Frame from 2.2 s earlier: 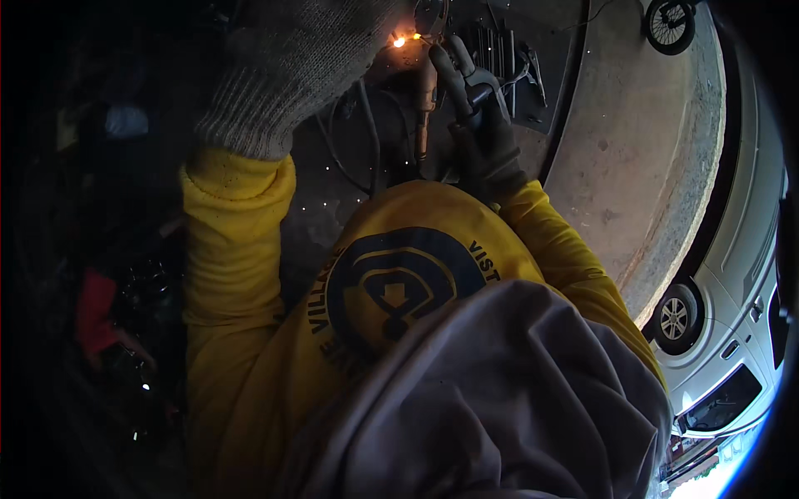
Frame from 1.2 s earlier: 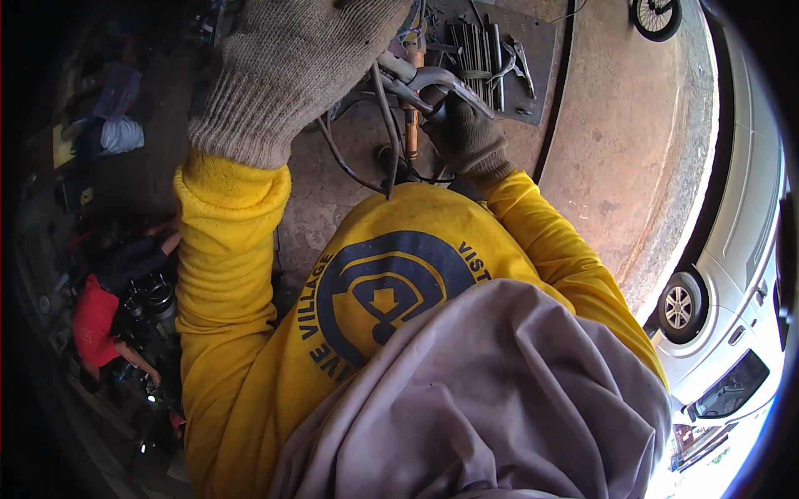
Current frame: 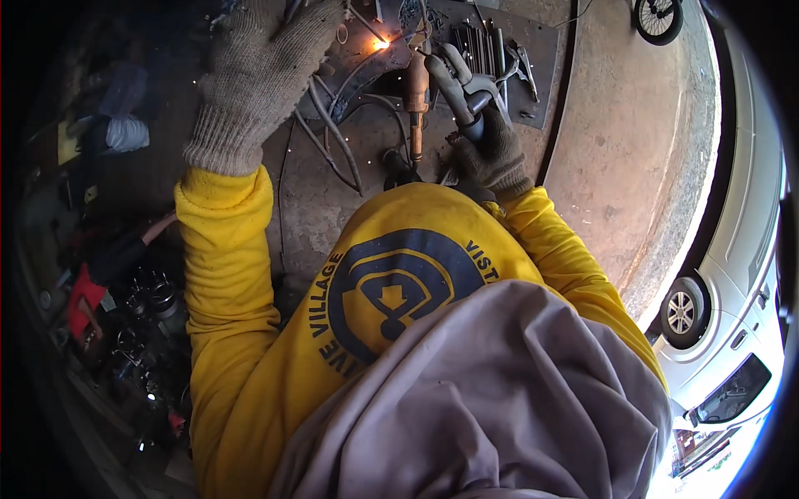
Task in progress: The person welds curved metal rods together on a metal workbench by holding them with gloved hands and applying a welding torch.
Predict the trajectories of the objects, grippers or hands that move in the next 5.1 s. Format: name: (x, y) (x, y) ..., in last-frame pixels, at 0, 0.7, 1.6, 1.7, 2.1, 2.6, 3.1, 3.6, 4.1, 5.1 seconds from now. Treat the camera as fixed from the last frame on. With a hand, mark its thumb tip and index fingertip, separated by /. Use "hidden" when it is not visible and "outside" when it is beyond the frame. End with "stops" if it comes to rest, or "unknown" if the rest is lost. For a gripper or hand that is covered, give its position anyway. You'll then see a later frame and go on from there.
welding electrode holder: (459, 95) (440, 87) (437, 81) (436, 81) (436, 81) (438, 81) (435, 81) (436, 79) (434, 80) (446, 78)
curved metal rod frame: (340, 62) (341, 42) (335, 34) (333, 35) (334, 36) (343, 35) (351, 36) (345, 33) (342, 37) (379, 30)
left hand: (317, 22)/(328, 4) (316, 72)/(312, 18) (308, 75)/(300, 23) (314, 79)/(306, 25) (317, 80)/(305, 29) (332, 55)/outside (343, 57)/(350, 0) (346, 50)/(349, 2) (289, 72)/(294, 46) (385, 10)/outside
right hand: (458, 135)/(469, 100) (441, 139)/(450, 101) (433, 127)/(448, 102) (434, 128)/(449, 100) (435, 127)/(449, 102) (436, 129)/(448, 105) (438, 127)/(451, 96) (435, 124)/(444, 92) (433, 127)/(443, 98) (447, 123)/(456, 93)

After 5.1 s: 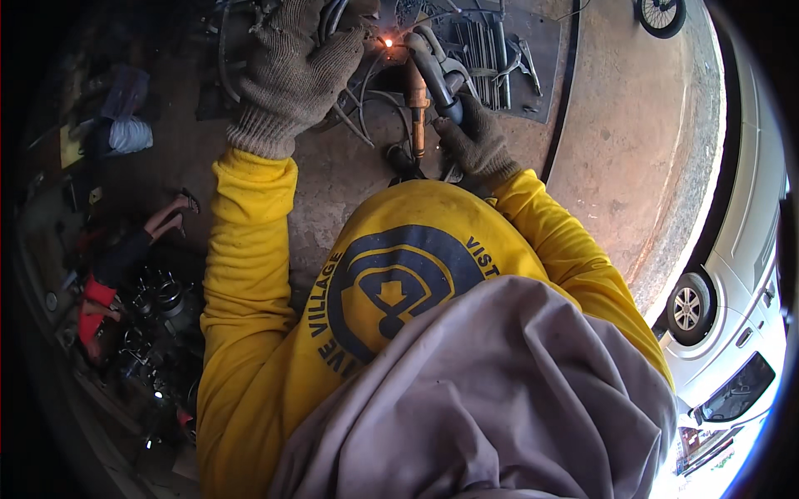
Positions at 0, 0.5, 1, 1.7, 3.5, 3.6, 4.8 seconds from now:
welding electrode holder: (437, 79) (438, 79) (437, 77) (444, 76) (428, 78) (428, 78) (459, 81)
curved metal rod frame: (356, 44) (364, 44) (361, 44) (359, 45) (374, 25) (372, 25) (358, 26)
left hand: (361, 24)/outside (362, 26)/outside (370, 26)/outside (363, 14)/outside (374, 21)/outside (373, 21)/outside (346, 15)/outside
right hand: (439, 124)/(448, 93) (436, 124)/(447, 100) (434, 119)/(442, 96) (444, 120)/(444, 98) (437, 116)/(445, 92) (433, 115)/(440, 88) (454, 124)/(466, 90)

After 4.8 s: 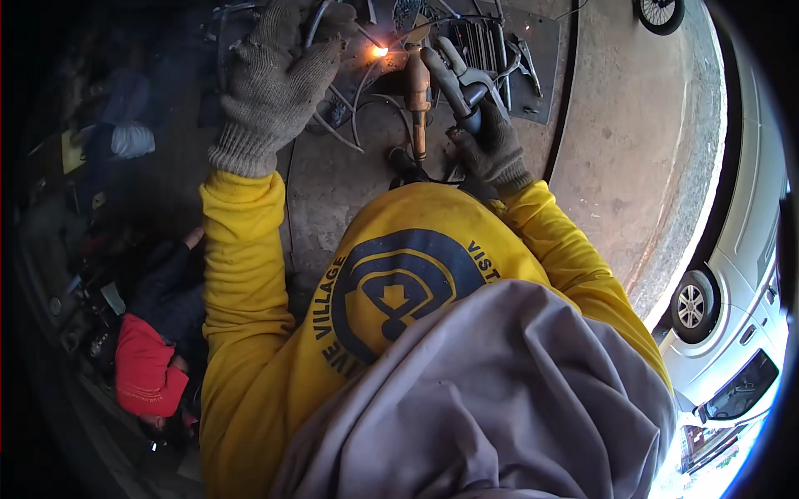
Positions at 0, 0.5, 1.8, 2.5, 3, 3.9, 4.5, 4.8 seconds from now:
welding electrode holder: (456, 90) (445, 95) (443, 93) (440, 93) (437, 88) (431, 87) stops
curved metal rod frame: (350, 44) (333, 51) (344, 46) (347, 48) (352, 44) (338, 39) (340, 38) (301, 39)
left hand: (337, 33)/outside (293, 35)/outside (301, 27)/(301, 2) (305, 30)/(305, 7) (335, 29)/(331, 5) (331, 27)/outside (328, 30)/outside (319, 23)/outside
right hand: (452, 134)/(463, 99) (450, 142)/(461, 104) (450, 140)/(455, 111) (447, 139)/(453, 111) (444, 133)/(451, 106) (437, 123)/(437, 94) (434, 124)/(437, 91) (434, 138)/(432, 105)

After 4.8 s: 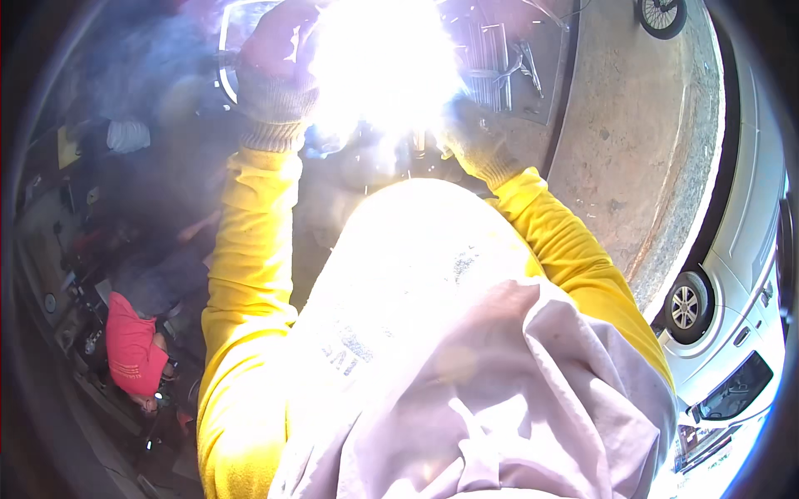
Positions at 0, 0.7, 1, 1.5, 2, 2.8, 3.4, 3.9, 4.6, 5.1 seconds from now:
welding electrode holder: (426, 84) (425, 88) (425, 88) (427, 87) (436, 87) (447, 89) (469, 86) (490, 80) (520, 90) (501, 84)
curved metal rod frame: (300, 35) (346, 36) (349, 36) (351, 39) hidden hidden (346, 28) (336, 18) (350, 8) (347, 10)
left hand: (318, 19)/outside (337, 22)/outside (334, 29)/outside (339, 32)/outside (333, 32)/outside (329, 29)/outside (335, 4)/outside outside outside (331, 2)/outside
right hand: (431, 137)/(430, 104) (446, 120)/(450, 98) (446, 120)/(450, 101) (450, 116)/(447, 97) (448, 116)/(442, 88) (451, 110)/(454, 84) (468, 135)/(484, 102) (485, 129)/(487, 107) (507, 129)/(494, 106) (486, 125)/(488, 119)

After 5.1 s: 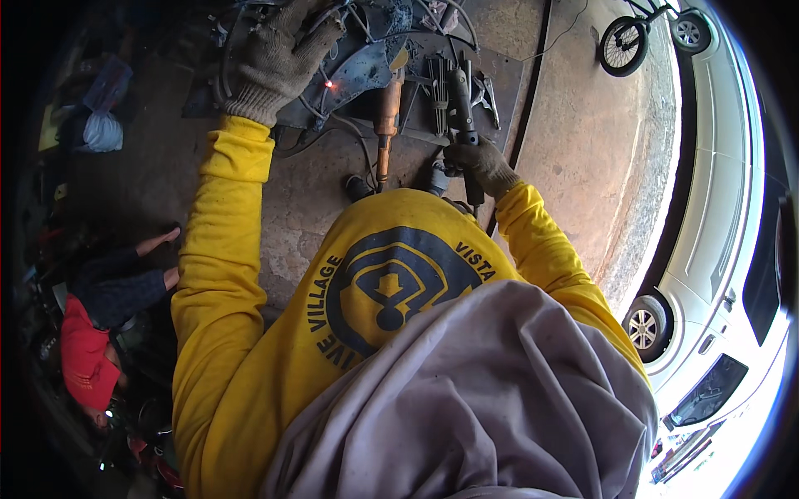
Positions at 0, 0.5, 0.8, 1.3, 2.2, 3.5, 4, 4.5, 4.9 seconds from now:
welding electrode holder: (463, 115) (463, 109) (482, 117) (474, 135) (482, 127) (499, 164) (493, 133) (469, 118) (485, 115)
curved metal rod frame: (335, 37) (360, 34) (323, 39) (314, 51) (307, 31) (307, 23) stops
long welding electrode rod: hidden hidden hidden hidden hidden hidden (430, 22) (454, 24) (489, 11)
left hand: (338, 22)/outside (384, 40)/(375, 8) (313, 21)/(310, 2) (255, 34)/(259, 28) (266, 9)/outside unknown
right hand: (448, 151)/(449, 147) (461, 143)/(477, 131) (467, 151)/(481, 138) (461, 170)/(479, 155) (466, 164)/(480, 149) (470, 193)/(494, 180) (448, 178)/(460, 155) (438, 188)/(443, 154) (464, 185)/(467, 148)

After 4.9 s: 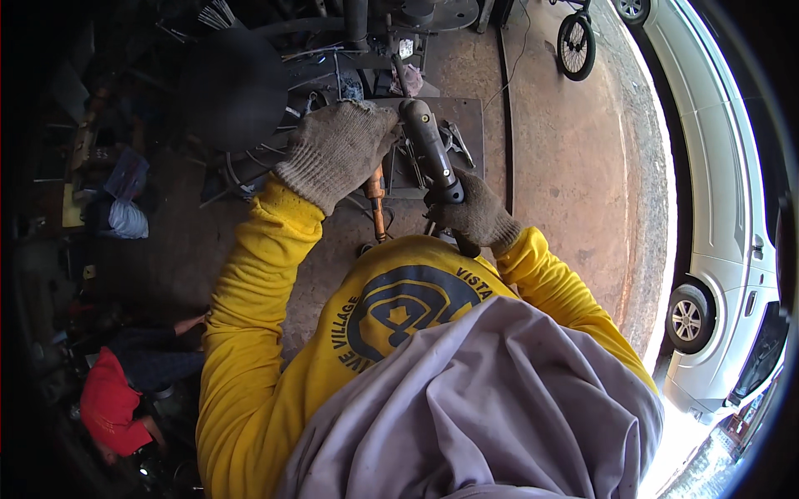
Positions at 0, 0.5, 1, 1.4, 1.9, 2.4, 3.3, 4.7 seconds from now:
welding electrode holder: (432, 152) (433, 151) (476, 144) (535, 166) (546, 171) (555, 194) (505, 227) (504, 221)
curved metal rod frame: (297, 112) (297, 112) (297, 112) (292, 126) (298, 128) (276, 129) (299, 136) (286, 139)
long welding electrode rod: (399, 69) (394, 64) (370, 76) (497, 45) (478, 94) (488, 116) (420, 167) (429, 170)
left hand: (402, 131)/(384, 127) (391, 129)/(378, 127) (399, 171)/(393, 136) (250, 138)/(251, 135) (271, 145)/(266, 143) (252, 146)/(239, 122) (281, 127)/(267, 115) (278, 120)/(262, 104)
right hand: (429, 215)/(428, 185) (430, 211)/(428, 183) (467, 173)/(461, 175) (528, 184)/(516, 174) (526, 195)/(528, 184) (530, 215)/(532, 205) (478, 266)/(485, 242) (479, 259)/(488, 238)

